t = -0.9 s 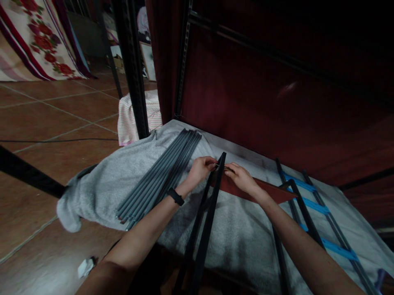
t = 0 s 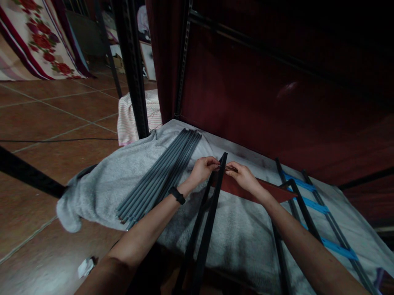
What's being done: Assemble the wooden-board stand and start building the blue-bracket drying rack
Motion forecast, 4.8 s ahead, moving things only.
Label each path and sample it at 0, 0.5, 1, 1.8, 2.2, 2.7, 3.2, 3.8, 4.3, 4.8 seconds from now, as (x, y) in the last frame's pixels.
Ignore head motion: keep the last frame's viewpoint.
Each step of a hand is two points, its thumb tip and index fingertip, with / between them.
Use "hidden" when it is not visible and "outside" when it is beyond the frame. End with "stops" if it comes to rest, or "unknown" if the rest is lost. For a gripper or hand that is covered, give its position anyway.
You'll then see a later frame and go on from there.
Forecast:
right hand: (227, 172)/(223, 169) (226, 172)/(223, 169) (227, 172)/(222, 169) (226, 171)/(223, 169) (233, 174)/(229, 167) stops

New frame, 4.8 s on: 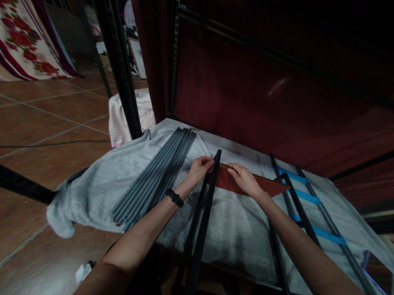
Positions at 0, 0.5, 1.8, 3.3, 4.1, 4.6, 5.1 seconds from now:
small metal hex key: (212, 161) (212, 161) (202, 176) hidden hidden hidden (190, 163)
left hand: (215, 162)/(215, 163) (215, 162)/(216, 163) (200, 182)/(203, 183) (202, 180)/(204, 182) (203, 180)/(205, 182) (187, 170)/(189, 169) (190, 162)/(189, 159)
right hand: (230, 169)/(225, 167) (229, 169)/(225, 167) (231, 172)/(226, 163) (229, 173)/(224, 166) (231, 174)/(226, 165) (248, 182)/(244, 169) (323, 213)/(319, 197)

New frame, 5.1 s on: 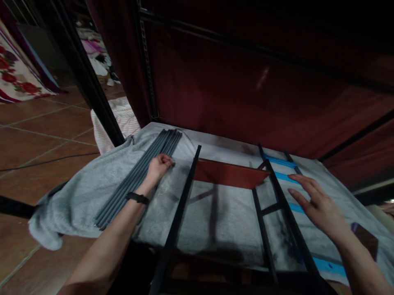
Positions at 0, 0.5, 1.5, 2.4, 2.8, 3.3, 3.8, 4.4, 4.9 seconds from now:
small metal hex key: (172, 162) (177, 176) (307, 180) (273, 174) (276, 176) (273, 177) (272, 176) stops
left hand: (171, 162)/(171, 159) (183, 175)/(174, 166) (308, 173)/(306, 166) (266, 174)/(265, 174) (267, 176)/(266, 176) (266, 176)/(273, 170) (266, 178)/(272, 170) stops
right hand: (292, 192)/(289, 178) (313, 201)/(303, 193) (314, 184)/(303, 181) (276, 176)/(273, 177) (277, 175)/(272, 176) (275, 179)/(270, 179) (277, 179)/(271, 177) stops

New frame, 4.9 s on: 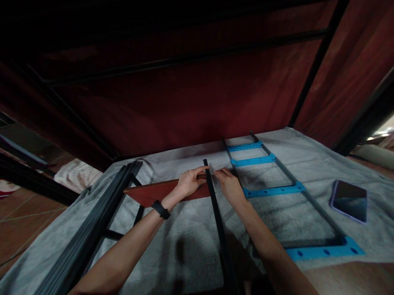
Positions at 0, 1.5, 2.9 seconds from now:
left hand: (205, 181)/(210, 168) (203, 180)/(201, 180) (203, 181)/(208, 168)
right hand: (220, 177)/(212, 176) (213, 176)/(206, 174) (211, 174)/(211, 179)

